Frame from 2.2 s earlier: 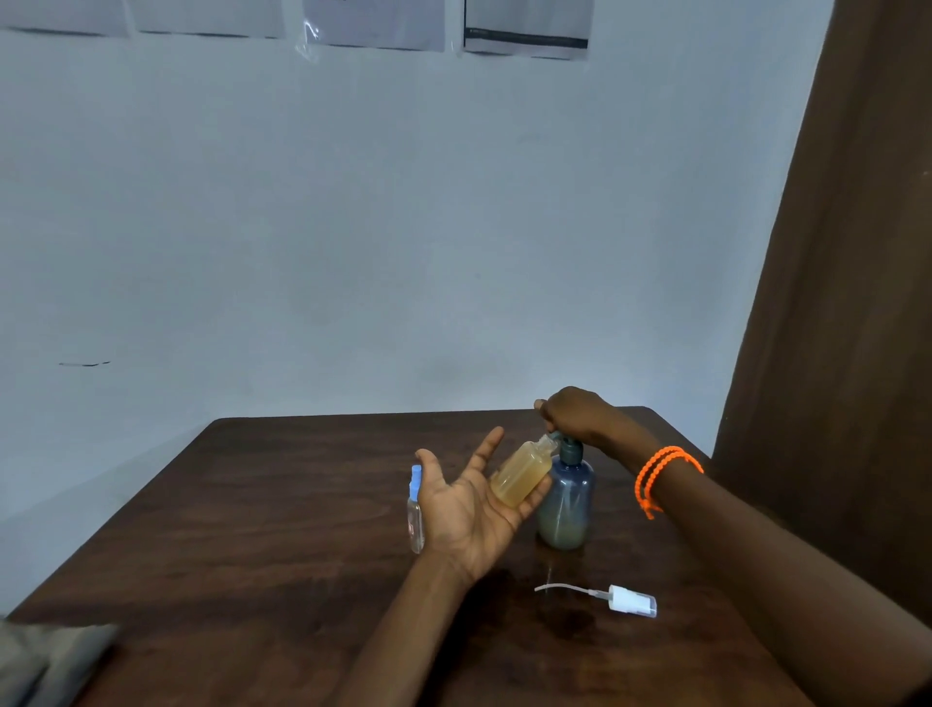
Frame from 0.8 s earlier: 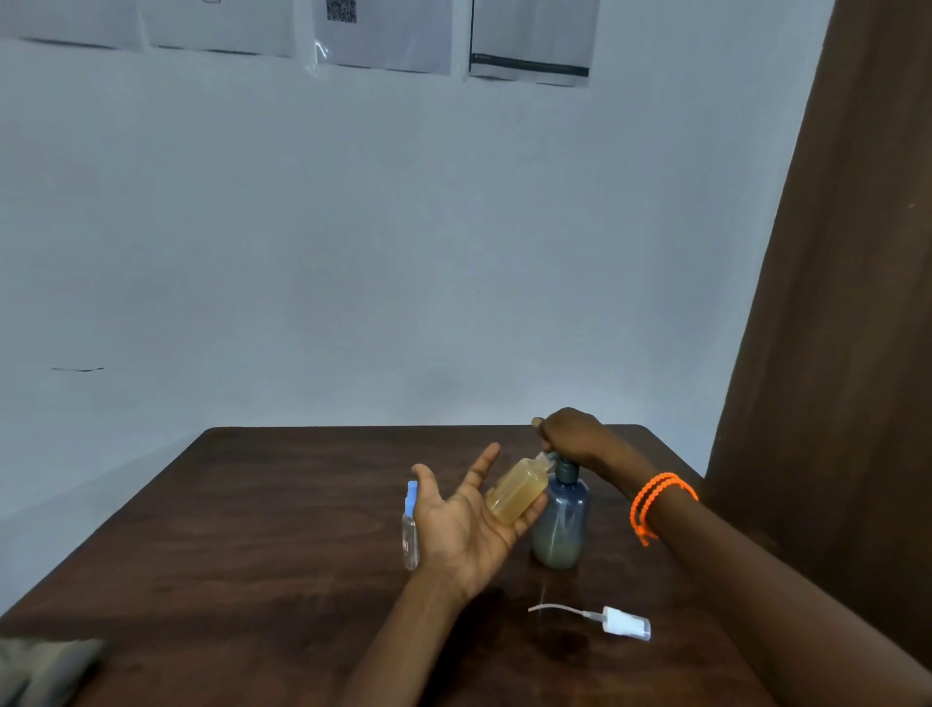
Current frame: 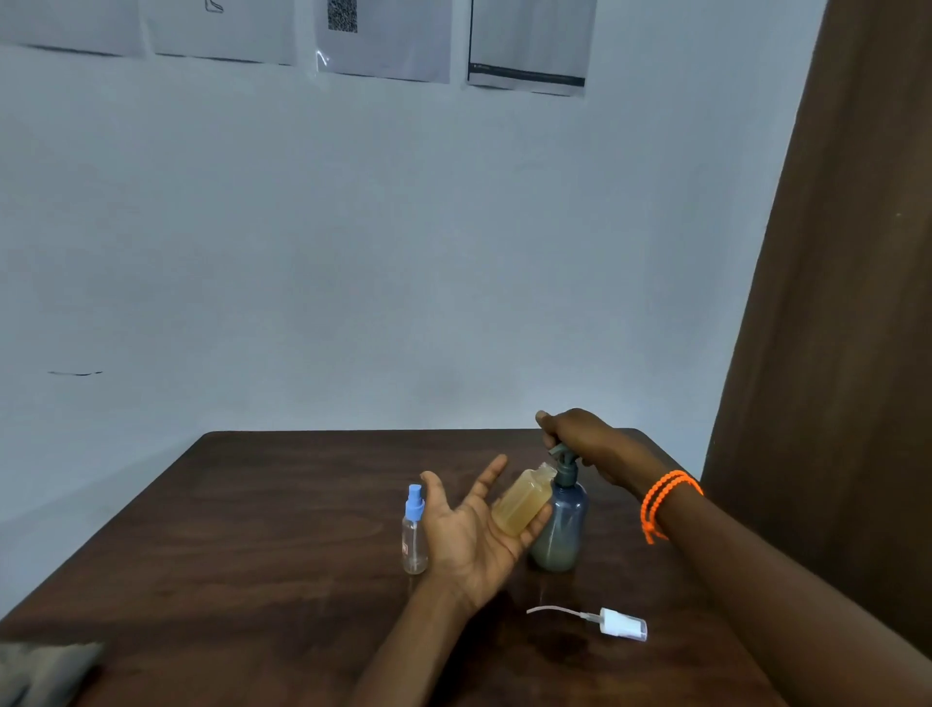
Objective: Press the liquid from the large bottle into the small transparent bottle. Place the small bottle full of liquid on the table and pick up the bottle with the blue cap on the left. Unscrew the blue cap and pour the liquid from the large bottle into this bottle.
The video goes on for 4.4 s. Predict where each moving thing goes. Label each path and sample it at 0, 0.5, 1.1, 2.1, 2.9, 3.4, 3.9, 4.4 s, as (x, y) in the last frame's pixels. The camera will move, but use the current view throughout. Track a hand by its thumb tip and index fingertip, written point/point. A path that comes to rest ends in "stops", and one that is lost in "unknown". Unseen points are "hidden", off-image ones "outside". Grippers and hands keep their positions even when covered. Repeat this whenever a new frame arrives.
small wide clear bottle of yellow liquid: (523, 500) (514, 503) (512, 510) (473, 526) (462, 546) stops
small slim clear spray bottle: (414, 545) (414, 545) (414, 545) (414, 545) (418, 542) (428, 533) (428, 497) (534, 500)
blue spray cap with tube: (414, 503) (414, 503) (414, 503) (414, 503) (419, 501) (453, 492) (540, 585) (567, 621)
left hand: (435, 461)/(507, 466) (434, 466)/(505, 472) (428, 479)/(500, 486) (371, 503)/(410, 530) (434, 526)/(416, 521) (449, 526)/(437, 540) (439, 501)/(430, 469) (554, 503)/(530, 470)
right hand: (541, 414)/(554, 444) (563, 375)/(587, 399) (501, 523)/(526, 496) (463, 537)/(483, 513) (446, 521)/(471, 497) (466, 489)/(452, 481) (543, 594)/(559, 583) (574, 443)/(589, 431)

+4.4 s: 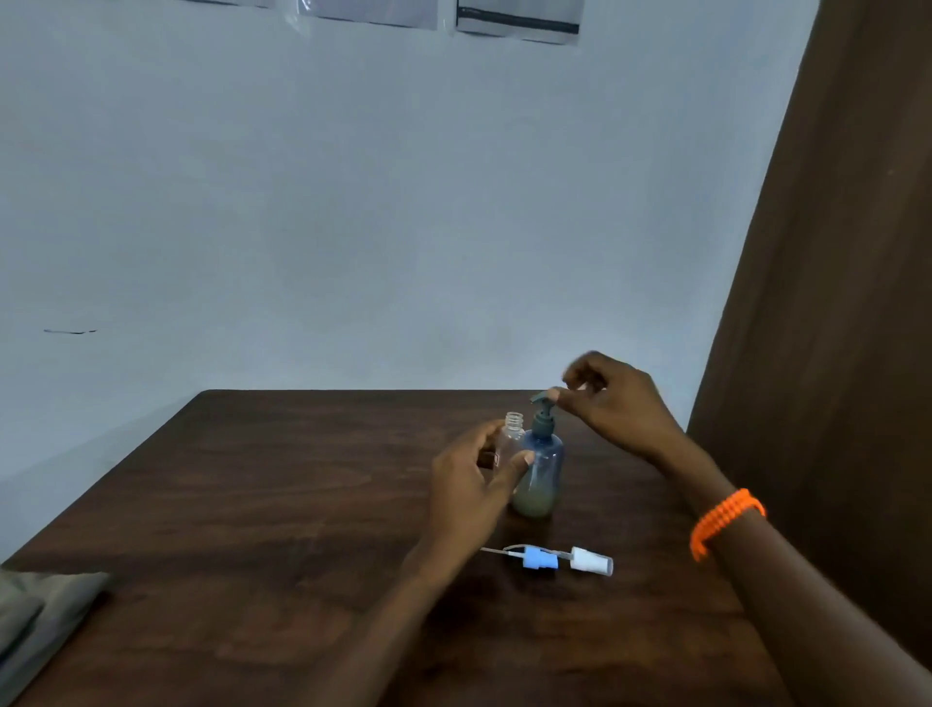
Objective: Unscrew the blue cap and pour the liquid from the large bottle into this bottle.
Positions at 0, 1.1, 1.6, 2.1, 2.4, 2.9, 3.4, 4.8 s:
small slim clear spray bottle: (510, 448) (531, 445) (526, 436) (530, 431) (518, 437) stops
left hand: (529, 450)/(508, 421) (551, 450)/(538, 410) (544, 442)/(528, 407) (547, 434)/(531, 395) (535, 439)/(520, 404) (538, 439)/(523, 398) (444, 411)/(506, 411) (434, 410)/(504, 415)
right hand: (550, 395)/(565, 384) (580, 400)/(568, 381) (539, 366)/(538, 393) (534, 366)/(546, 400) (535, 375)/(541, 401) (517, 395)/(537, 406) (531, 395)/(545, 410) (536, 397)/(543, 419)

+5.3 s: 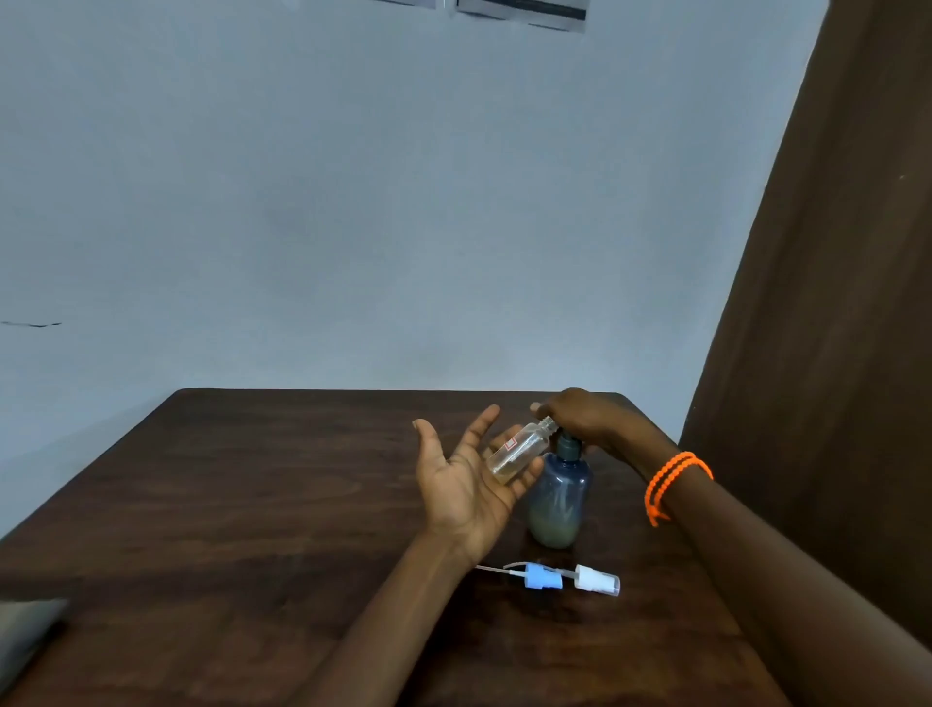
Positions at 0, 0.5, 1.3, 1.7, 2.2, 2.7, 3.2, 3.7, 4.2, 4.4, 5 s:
right hand: (535, 409)/(541, 432) (545, 406)/(550, 426) (541, 413)/(545, 430) (545, 415)/(549, 431) (540, 399)/(547, 424) (545, 414)/(544, 437) (544, 400)/(549, 423) (544, 409)/(550, 435) (544, 406)/(549, 430) (550, 413)/(553, 434) (552, 419)/(549, 438)

